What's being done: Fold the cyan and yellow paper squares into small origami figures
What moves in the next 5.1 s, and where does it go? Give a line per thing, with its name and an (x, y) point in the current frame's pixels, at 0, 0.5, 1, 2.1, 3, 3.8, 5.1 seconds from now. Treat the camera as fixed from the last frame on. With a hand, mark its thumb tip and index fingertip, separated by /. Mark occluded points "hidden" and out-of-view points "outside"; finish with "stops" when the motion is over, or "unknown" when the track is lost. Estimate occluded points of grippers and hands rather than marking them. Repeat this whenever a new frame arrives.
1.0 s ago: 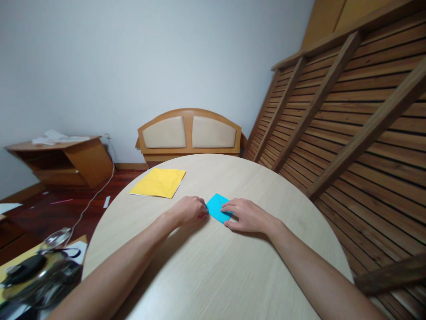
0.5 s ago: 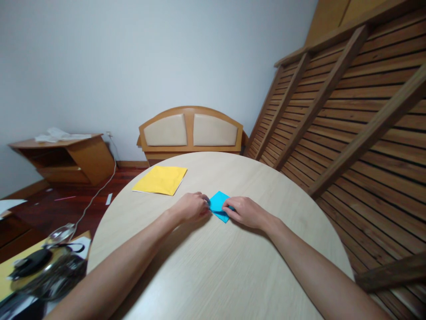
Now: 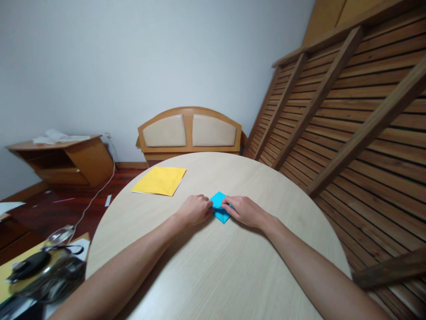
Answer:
left hand: (212, 210)/(208, 211) (212, 212)/(208, 212) (208, 210)/(208, 212) (210, 209)/(207, 211) (210, 210)/(208, 208) (203, 206)/(205, 200) (213, 220)/(219, 213)
right hand: (223, 206)/(223, 209) (225, 214)/(221, 210) (222, 209)/(223, 211) (225, 205)/(223, 195) (228, 205)/(224, 198) (216, 225)/(213, 202) (227, 213)/(226, 214)

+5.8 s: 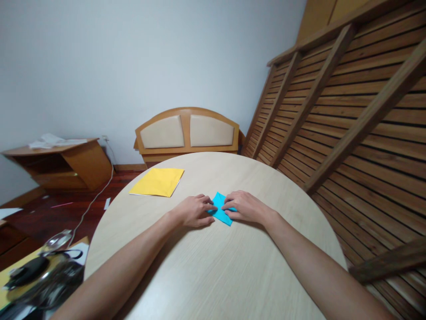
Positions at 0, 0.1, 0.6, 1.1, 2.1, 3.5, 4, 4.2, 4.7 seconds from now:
left hand: (214, 221)/(219, 211) (214, 221)/(219, 211) (214, 221)/(219, 211) (214, 221)/(218, 211) (214, 217)/(210, 214) (214, 217)/(217, 213) stops
right hand: (226, 213)/(226, 214) (226, 212)/(228, 214) (232, 210)/(233, 212) (239, 200)/(240, 204) (222, 213)/(216, 208) (220, 211)/(215, 196) (219, 211)/(216, 195) (219, 212)/(217, 196) (226, 213)/(225, 212)

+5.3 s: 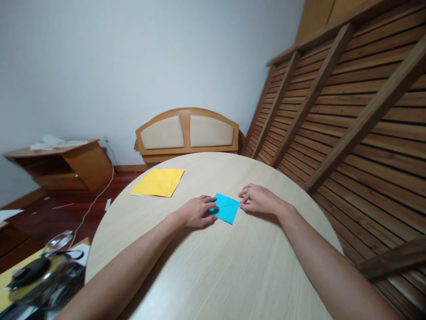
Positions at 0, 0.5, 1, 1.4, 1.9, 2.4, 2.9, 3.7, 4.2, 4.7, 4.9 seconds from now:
cyan origami paper: (225, 208) (225, 207) (224, 207) (223, 204) (224, 194) (223, 195) (222, 201) (222, 210) (220, 218) (220, 214) (219, 210)
left hand: (216, 219)/(218, 211) (216, 217)/(219, 208) (216, 217)/(218, 208) (216, 219)/(217, 209) (209, 199)/(211, 198) (209, 192)/(211, 193) (206, 193)/(213, 192) (211, 195)/(217, 193) (220, 198)/(219, 202) (221, 201)/(221, 203) (220, 199)/(217, 202)
right hand: (242, 204)/(243, 208) (238, 204)/(230, 199) (238, 203)/(230, 201) (234, 201)/(228, 202) (235, 194)/(232, 196) (232, 191)/(229, 191) (234, 195)/(228, 194) (218, 204)/(220, 205) (218, 200)/(221, 205) (221, 193)/(224, 197) (223, 192)/(226, 195)

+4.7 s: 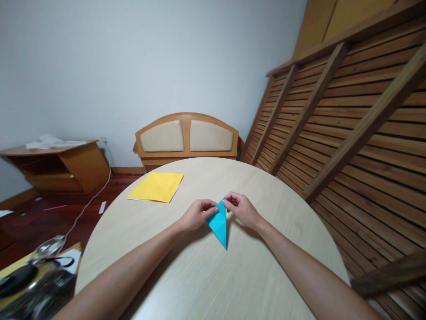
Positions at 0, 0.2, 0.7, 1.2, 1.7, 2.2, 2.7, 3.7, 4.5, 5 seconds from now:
cyan origami paper: (220, 222) (218, 218) (215, 224) (226, 225) (229, 229) (227, 230) (229, 233) (224, 230) (218, 221) (217, 206)
left hand: (221, 209)/(221, 211) (219, 206)/(217, 209) (220, 208)/(217, 210) (223, 211)/(216, 212) (213, 213)/(215, 216) (212, 215)/(214, 217) (216, 217)/(217, 221) (215, 219)/(216, 223) (205, 213)/(205, 215) (205, 203)/(203, 206)
right hand: (221, 201)/(224, 205) (223, 199)/(226, 203) (221, 203)/(225, 206) (217, 206)/(216, 207) (216, 212)/(215, 214) (220, 216)/(220, 218) (220, 218)/(219, 220) (226, 222)/(224, 223) (234, 214)/(234, 214) (231, 197)/(230, 195)

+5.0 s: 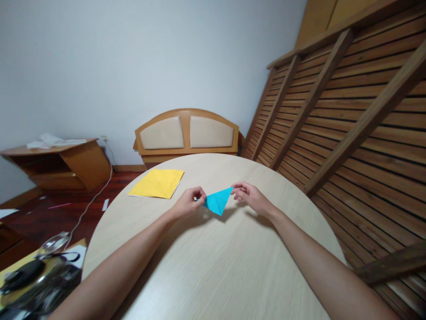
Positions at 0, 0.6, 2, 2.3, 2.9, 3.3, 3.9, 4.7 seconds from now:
cyan origami paper: (218, 201) (222, 190) (216, 199) (214, 196) (217, 193) stops
left hand: (206, 198)/(204, 201) (215, 199)/(212, 202) (217, 199)/(210, 204) (220, 199)/(216, 201) (221, 199)/(219, 194) (221, 199)/(222, 194) (221, 199)/(220, 190) (221, 200)/(219, 188)
right hand: (232, 192)/(231, 190) (226, 196)/(225, 191) (227, 196)/(226, 193) (219, 204)/(218, 201) (218, 202)/(216, 195) (219, 201)/(217, 192) stops

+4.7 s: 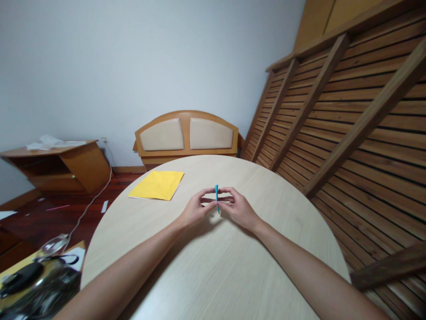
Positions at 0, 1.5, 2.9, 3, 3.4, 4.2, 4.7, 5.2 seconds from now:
left hand: (220, 202)/(219, 190) (219, 200)/(218, 194) (215, 201)/(214, 196) (214, 201)/(214, 195) (212, 204)/(213, 191) (211, 204)/(208, 192) (209, 203)/(210, 192) (208, 202)/(211, 190)
right hand: (218, 203)/(218, 192) (217, 204)/(217, 193) (215, 207)/(213, 196) (215, 208)/(213, 196) (217, 207)/(213, 193) stops

